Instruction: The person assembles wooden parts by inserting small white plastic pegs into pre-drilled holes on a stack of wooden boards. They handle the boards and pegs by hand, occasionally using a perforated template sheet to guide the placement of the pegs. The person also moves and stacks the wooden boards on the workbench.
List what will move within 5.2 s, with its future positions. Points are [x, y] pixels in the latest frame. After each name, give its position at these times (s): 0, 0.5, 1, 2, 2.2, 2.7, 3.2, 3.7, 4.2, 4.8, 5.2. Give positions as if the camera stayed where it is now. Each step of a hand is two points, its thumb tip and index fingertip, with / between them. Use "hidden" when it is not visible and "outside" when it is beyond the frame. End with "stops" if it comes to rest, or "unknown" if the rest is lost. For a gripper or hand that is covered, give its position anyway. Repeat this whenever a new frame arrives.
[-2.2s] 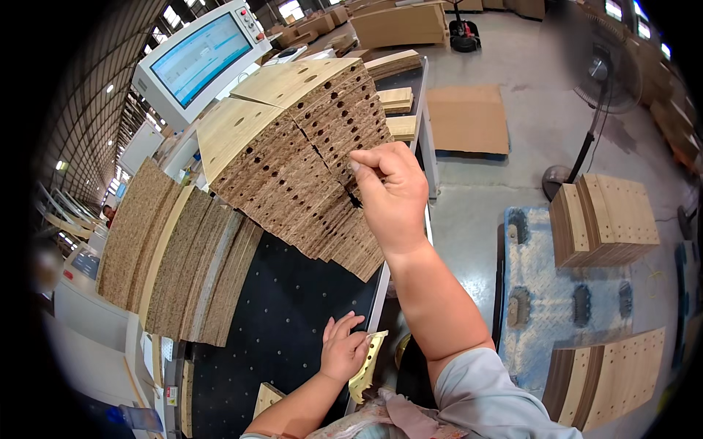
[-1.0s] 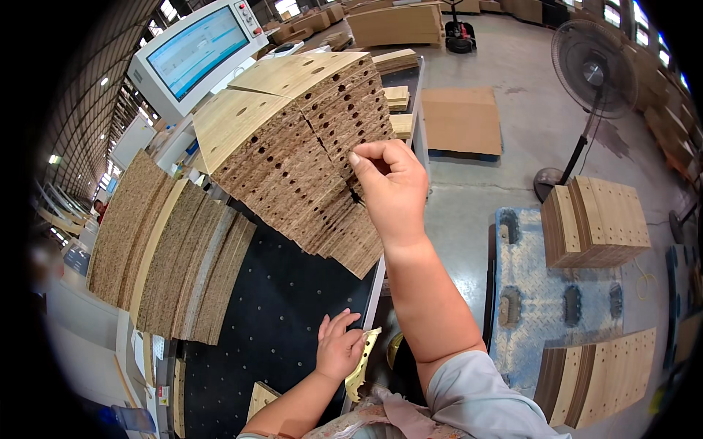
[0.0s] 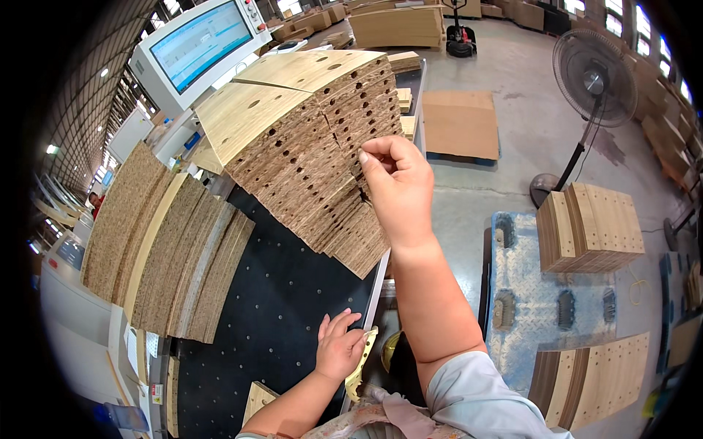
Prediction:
right hand: [366, 159]/[368, 154] [366, 162]/[373, 147] [364, 161]/[366, 158] [373, 149]/[387, 141] [365, 148]/[375, 145] [366, 153]/[370, 145] [363, 146]/[396, 125] [380, 139]/[404, 124] [364, 136]/[383, 127] [370, 138]/[371, 126] [358, 132]/[392, 95]

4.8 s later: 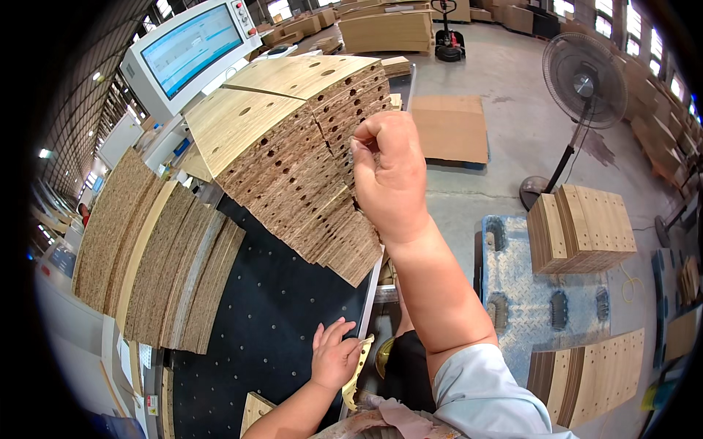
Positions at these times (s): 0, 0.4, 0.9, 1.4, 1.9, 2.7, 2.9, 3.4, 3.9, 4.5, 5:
yellow sticker backing sheet: [356, 374] [356, 375] [356, 365] [373, 432] outside outside [374, 402] [356, 385] [355, 385] [358, 382] [353, 376]
small round white sticker: hidden hidden hidden hidden hidden outside [391, 327] [353, 140] [351, 131] stops
left hand: [361, 348]/[359, 346] [361, 348]/[359, 346] [351, 339]/[350, 337] [345, 401]/[352, 400] [330, 435]/[331, 430] [351, 408]/[358, 407] [346, 370]/[349, 367] [359, 368]/[357, 367] [359, 368]/[358, 366] [360, 368]/[358, 366] [334, 357]/[340, 356]
right hand: [363, 145]/[365, 134] [351, 139]/[385, 102] [390, 281]/[397, 266] [399, 412]/[408, 386] outside/[343, 436] [376, 417]/[376, 420] [392, 316]/[396, 313] [357, 145]/[361, 141] [351, 136]/[360, 135] [367, 119]/[377, 100] [418, 341]/[415, 332]

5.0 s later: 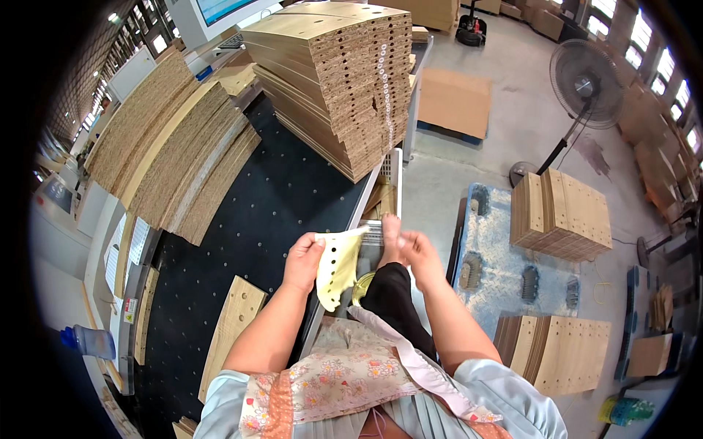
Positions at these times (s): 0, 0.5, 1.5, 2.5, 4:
yellow sticker backing sheet: [338, 264] [323, 277] [347, 275] [325, 318] hidden
left hand: [325, 243]/[330, 243] [339, 340]/[341, 332] [364, 323]/[372, 303] [292, 267]/[331, 254] [307, 272]/[311, 258]
right hand: [401, 236]/[399, 233] [358, 269]/[358, 242] [364, 271]/[372, 250] [318, 324]/[316, 303] [342, 325]/[342, 320]

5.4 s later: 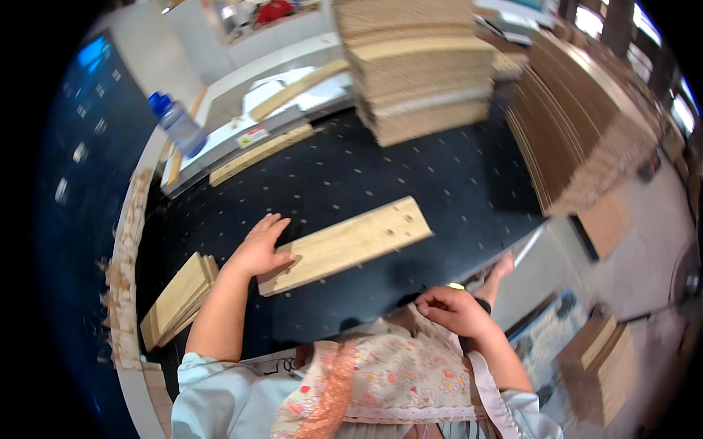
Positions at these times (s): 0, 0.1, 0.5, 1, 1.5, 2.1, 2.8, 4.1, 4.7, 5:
left hand: [289, 259]/[285, 220] [280, 247]/[274, 212] [254, 184]/[247, 172] [327, 168]/[325, 153] [348, 179]/[349, 162] [410, 225]/[421, 208] [386, 259]/[401, 229] [316, 359]/[328, 349] [306, 309]/[314, 297] [308, 308]/[315, 295]
right hand: [423, 310]/[421, 303] [425, 289]/[425, 284] [467, 255]/[469, 242] [472, 259]/[468, 246] [477, 257]/[474, 243] [469, 255]/[468, 242] [461, 246]/[461, 235] [440, 215]/[420, 202] [435, 202]/[421, 195] [436, 197]/[422, 193]

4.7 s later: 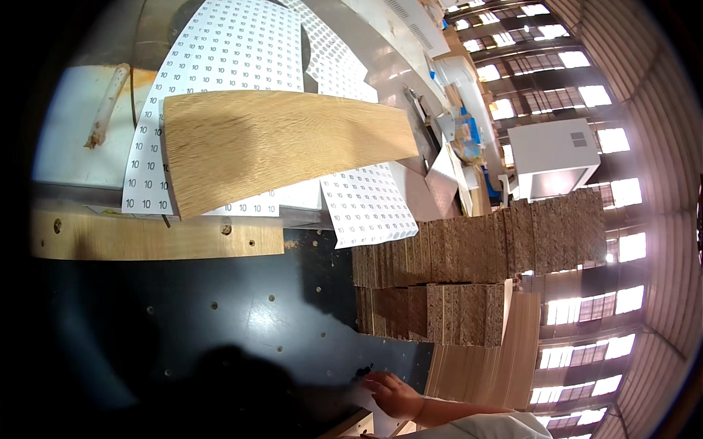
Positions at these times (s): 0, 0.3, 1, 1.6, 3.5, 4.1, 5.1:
left hand: outside outside outside outside [357, 408]/[386, 394] [340, 404]/[351, 394] [442, 346]/[446, 335]
right hand: [375, 397]/[364, 385] [376, 391]/[364, 382] [372, 382]/[369, 379] outside outside outside [471, 314]/[475, 309]

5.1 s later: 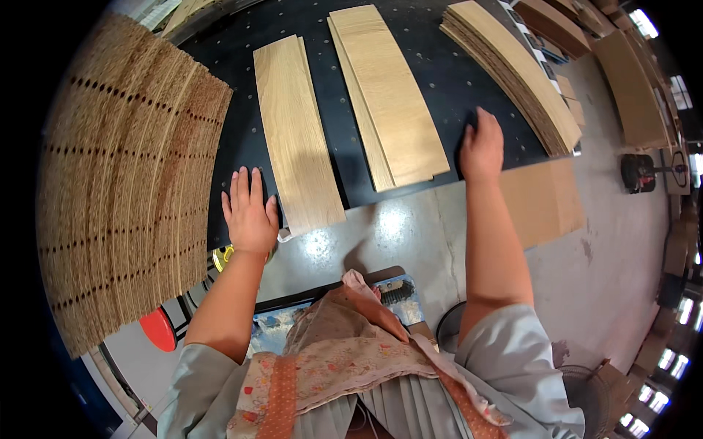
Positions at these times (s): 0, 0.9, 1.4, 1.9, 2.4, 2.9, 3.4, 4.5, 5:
tall double stack of drilled wooden boards: [130, 181] [130, 181] [130, 181] [130, 181] [130, 181] [130, 181] [130, 181] [119, 183] [106, 189]
thin pile of plain wooden boards: [297, 137] [297, 137] [297, 137] [346, 108] [391, 95] [398, 88] [373, 59] stops
small pile of plain wooden boards: [387, 97] [387, 97] [387, 97] [390, 83] [432, 74] [449, 68] [434, 42] stops
left hand: [269, 199]/[255, 170] [282, 218]/[265, 187] [273, 206]/[261, 177] [348, 157]/[318, 120] [383, 145]/[375, 105] [373, 155]/[378, 112] [228, 285]/[231, 272] [134, 251]/[152, 229] [157, 255]/[158, 238]
right hand: [476, 129]/[483, 112] [479, 143]/[482, 127] [470, 118]/[476, 100] [405, 123]/[421, 81] [439, 114]/[453, 74] [453, 103]/[450, 71] [266, 107]/[256, 74] [188, 128]/[181, 131] [168, 124]/[162, 125]

